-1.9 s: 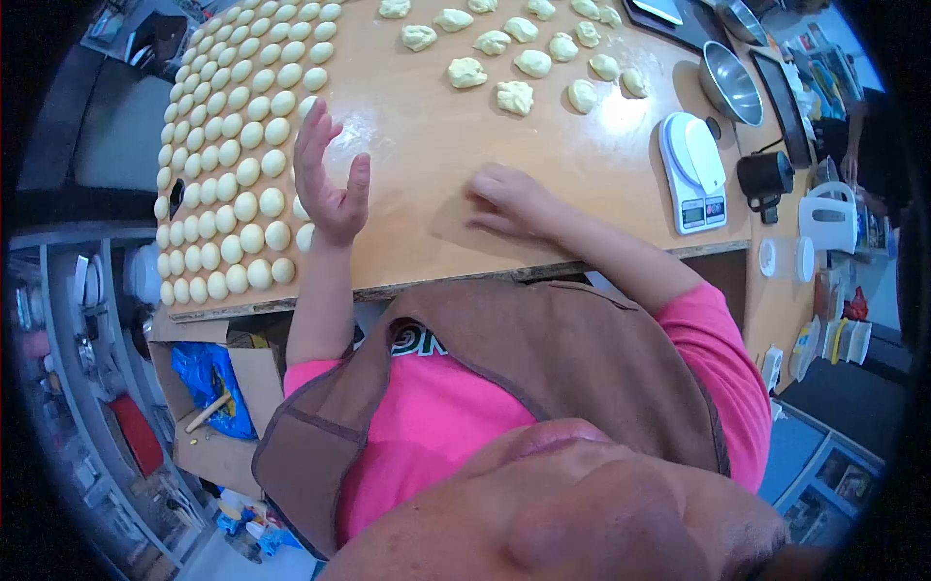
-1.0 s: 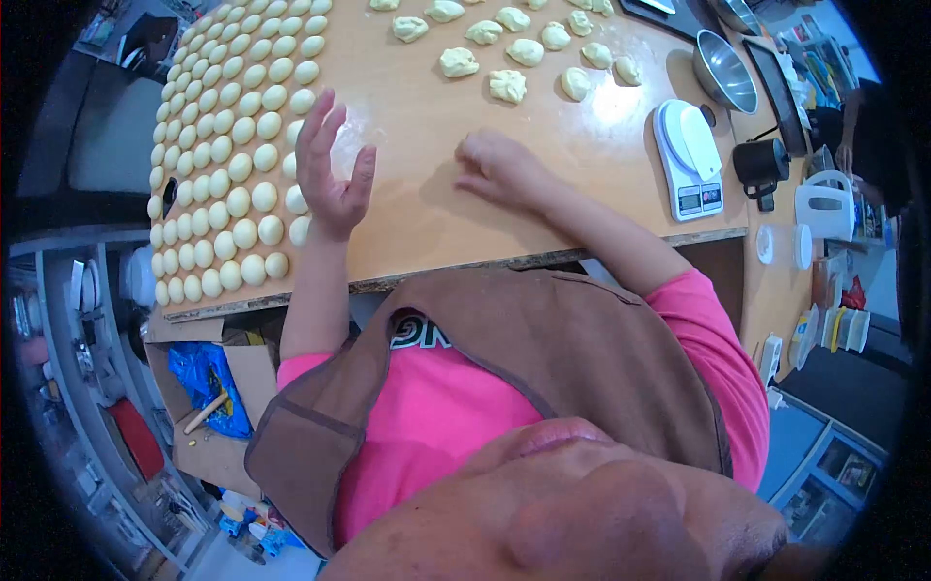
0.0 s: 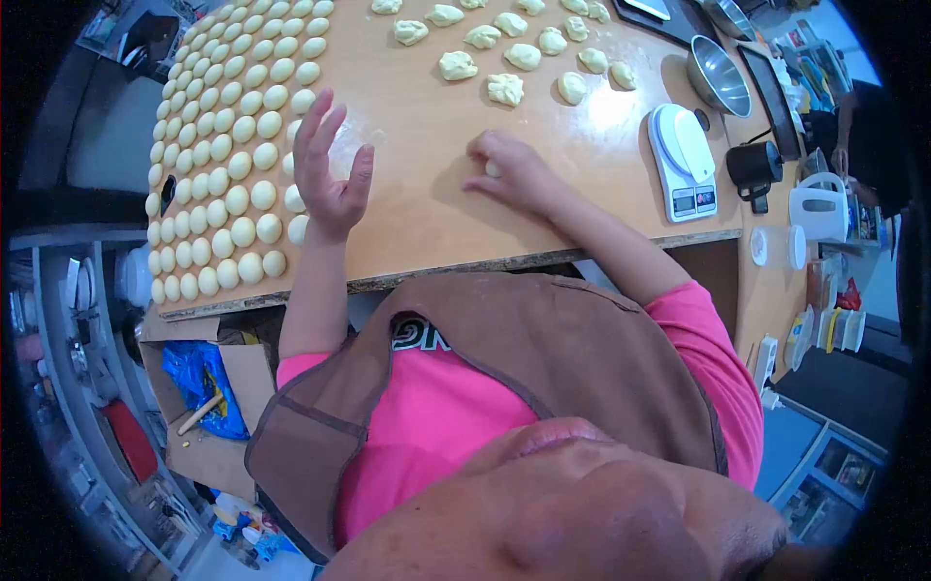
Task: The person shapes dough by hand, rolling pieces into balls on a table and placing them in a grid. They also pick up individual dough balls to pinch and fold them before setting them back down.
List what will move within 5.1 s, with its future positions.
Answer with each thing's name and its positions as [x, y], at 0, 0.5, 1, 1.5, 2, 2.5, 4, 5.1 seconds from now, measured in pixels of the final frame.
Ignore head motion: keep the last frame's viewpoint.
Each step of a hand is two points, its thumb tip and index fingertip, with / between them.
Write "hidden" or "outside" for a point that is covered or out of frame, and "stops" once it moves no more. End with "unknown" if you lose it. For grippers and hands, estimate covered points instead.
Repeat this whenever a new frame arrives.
smooth pale dough ball: [493, 168] [499, 194] [512, 184] [493, 176] [494, 198] [512, 196] [492, 209] [495, 188]
left hand: [362, 138]/[336, 102] [353, 136]/[327, 101] [350, 133]/[317, 102] [363, 134]/[330, 102] [364, 132]/[334, 100] [358, 133]/[325, 99] unknown
right hand: [473, 186]/[483, 157] [482, 215]/[485, 179] [497, 204]/[502, 168] [479, 197]/[482, 162] [481, 221]/[479, 183] [497, 220]/[494, 183] [478, 229]/[474, 192] [483, 211]/[484, 174]

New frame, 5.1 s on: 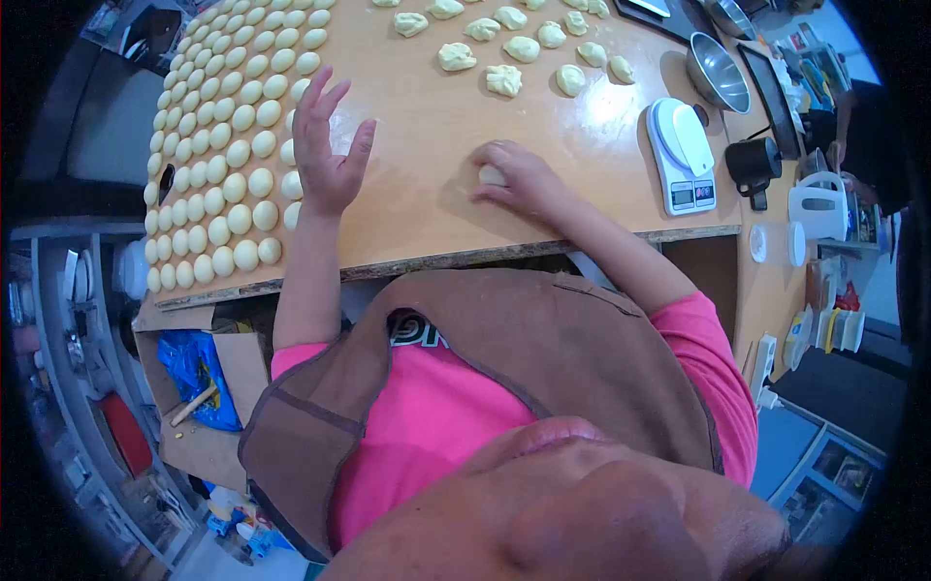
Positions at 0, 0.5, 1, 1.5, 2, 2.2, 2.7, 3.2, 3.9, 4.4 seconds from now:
right hand: [480, 199]/[481, 163] [467, 200]/[466, 163] [468, 213]/[465, 175] [481, 202]/[486, 149] unknown

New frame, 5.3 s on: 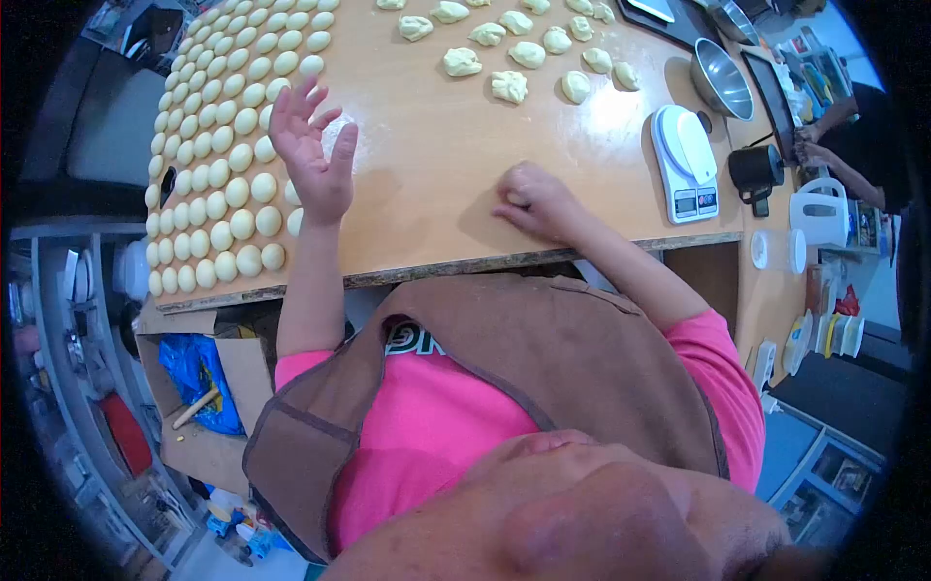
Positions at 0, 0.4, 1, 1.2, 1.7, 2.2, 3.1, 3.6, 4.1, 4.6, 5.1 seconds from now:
smooth pale dough ball: [516, 198] [528, 189] [515, 198] [520, 176] [545, 193] [523, 187] [379, 23] outside stops
pale dough piece: [390, 3] [390, 3] [390, 3] [390, 3] [390, 3] [390, 3] [390, 3] [390, 3] outside [444, 66] [511, 192]
left hand: [355, 122]/[288, 85] [358, 121]/[291, 83] [364, 121]/[308, 80] [370, 122]/[314, 79] [481, 172]/[466, 115] [506, 180]/[520, 147] [384, 17]/[381, 10] outside outside [529, 85]/[535, 77] [351, 113]/[306, 56]
right hand: [491, 202]/[500, 183] [505, 200]/[515, 177] [500, 213]/[506, 180] [502, 194]/[508, 162] [537, 214]/[555, 164] [558, 193]/[560, 164] [557, 82]/[572, 51] [559, 79]/[587, 38] [554, 80]/[582, 39] [536, 121]/[548, 85] [478, 186]/[458, 130]

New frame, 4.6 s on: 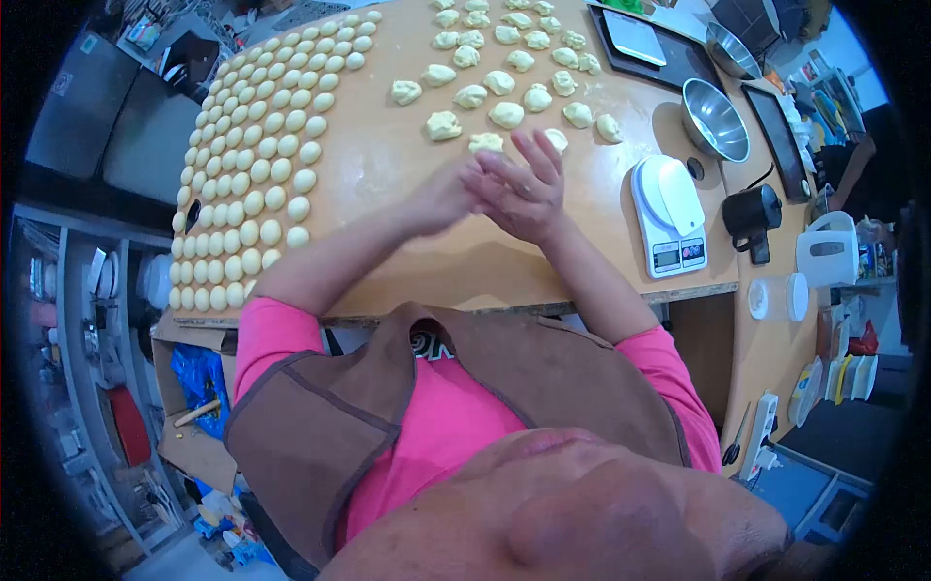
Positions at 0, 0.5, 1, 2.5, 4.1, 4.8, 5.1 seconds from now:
pale dough piece: [422, 132] [469, 252] hidden [459, 247] [435, 253] hidden hidden
left hand: [481, 152]/[492, 142] [308, 192]/[281, 142] [325, 188]/[285, 164] [335, 176]/[289, 153] [335, 185]/[285, 160] [344, 184]/[298, 158] [351, 188]/[301, 160]
right hand: [478, 188]/[481, 155] [446, 245]/[428, 193] [434, 278]/[409, 252] unknown

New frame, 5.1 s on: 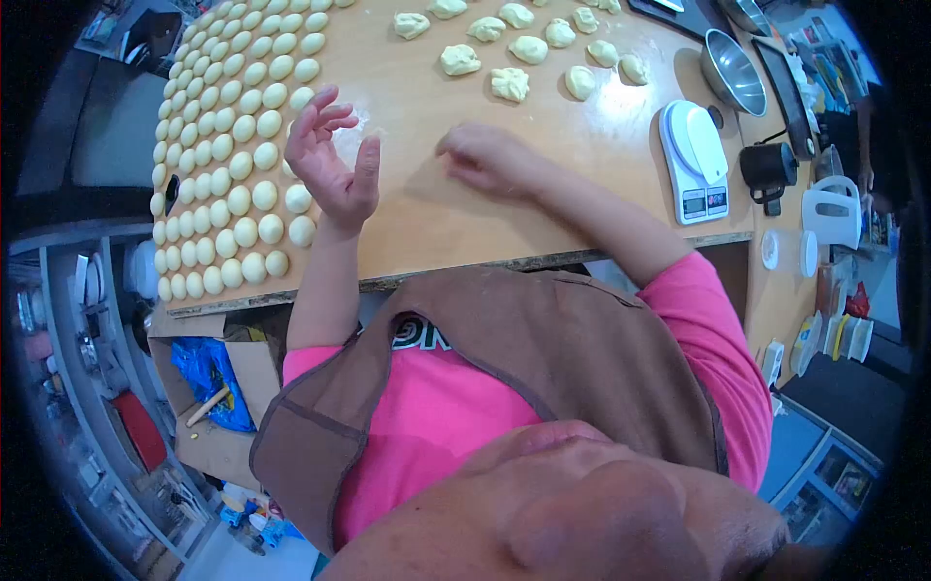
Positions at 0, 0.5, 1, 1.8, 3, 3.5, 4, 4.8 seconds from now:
right hand: [450, 167]/[449, 153] [462, 228]/[459, 206] [495, 196]/[502, 174] [493, 194]/[496, 158] [464, 184]/[465, 171] [468, 228]/[454, 205] [499, 205]/[505, 192] [485, 199]/[491, 177]

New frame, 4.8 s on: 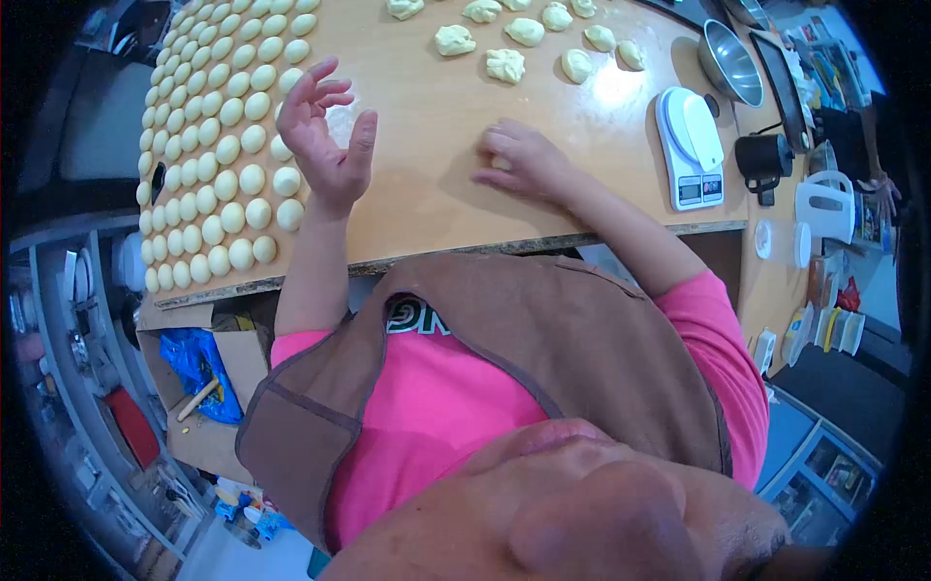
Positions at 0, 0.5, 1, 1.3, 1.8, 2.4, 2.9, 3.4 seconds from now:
pale dough piece: [500, 163] [492, 190] [521, 174] [518, 189] [513, 167] [533, 182] [491, 173] [490, 155]
left hand: [374, 110]/[304, 73] [371, 107]/[300, 73] [367, 108]/[294, 73] [365, 104]/[293, 74] [380, 110]/[315, 73] [482, 162]/[491, 122] [478, 174]/[486, 140] [473, 160]/[477, 122]
right hand: [479, 180]/[486, 157] [477, 210]/[480, 182] [510, 193]/[514, 160] [503, 217]/[499, 177] [498, 185]/[498, 148] [524, 202]/[542, 154] [522, 184]/[513, 160] [517, 161]/[521, 152]

